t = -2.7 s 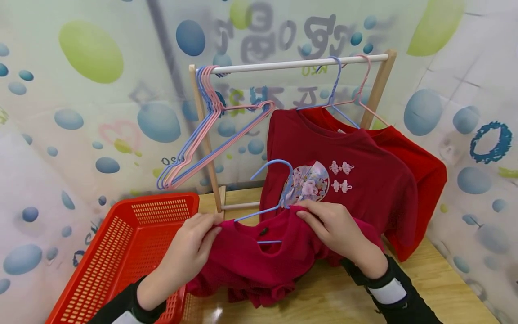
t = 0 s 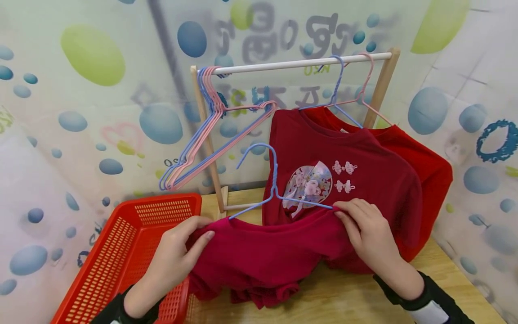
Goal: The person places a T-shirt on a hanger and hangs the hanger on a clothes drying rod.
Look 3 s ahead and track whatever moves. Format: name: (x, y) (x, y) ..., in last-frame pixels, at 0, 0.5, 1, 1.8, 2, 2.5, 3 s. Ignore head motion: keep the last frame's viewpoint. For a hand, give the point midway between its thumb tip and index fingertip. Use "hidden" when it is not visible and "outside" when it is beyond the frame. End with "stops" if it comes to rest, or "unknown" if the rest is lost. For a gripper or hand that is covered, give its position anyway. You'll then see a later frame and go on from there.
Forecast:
magenta T-shirt: (271, 257) (273, 250) (274, 245) (296, 230) (306, 229) (306, 208) hidden
blue plastic hanger: (274, 197) (303, 187) (302, 184) (318, 166) (318, 158) (325, 126) hidden
left hand: (220, 230) (202, 238) (200, 228) (205, 217) (211, 218) (223, 223) unknown
right hand: (342, 211) (365, 203) (365, 211) (361, 220) (359, 211) (359, 178) unknown

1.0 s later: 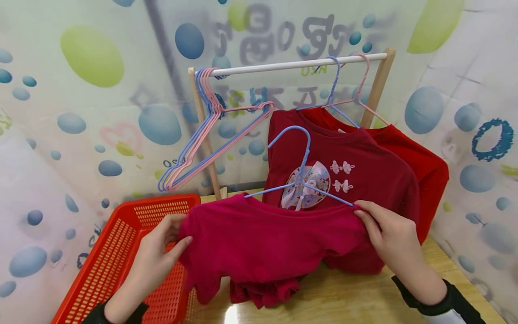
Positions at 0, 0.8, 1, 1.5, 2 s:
magenta T-shirt: (271, 245) (294, 229) (304, 229) (304, 208) hidden
blue plastic hanger: (299, 184) (316, 165) (315, 158) (321, 126) hidden
left hand: (197, 228) (203, 217) (208, 218) (221, 223) unknown
right hand: (362, 210) (359, 219) (356, 210) (355, 178) unknown

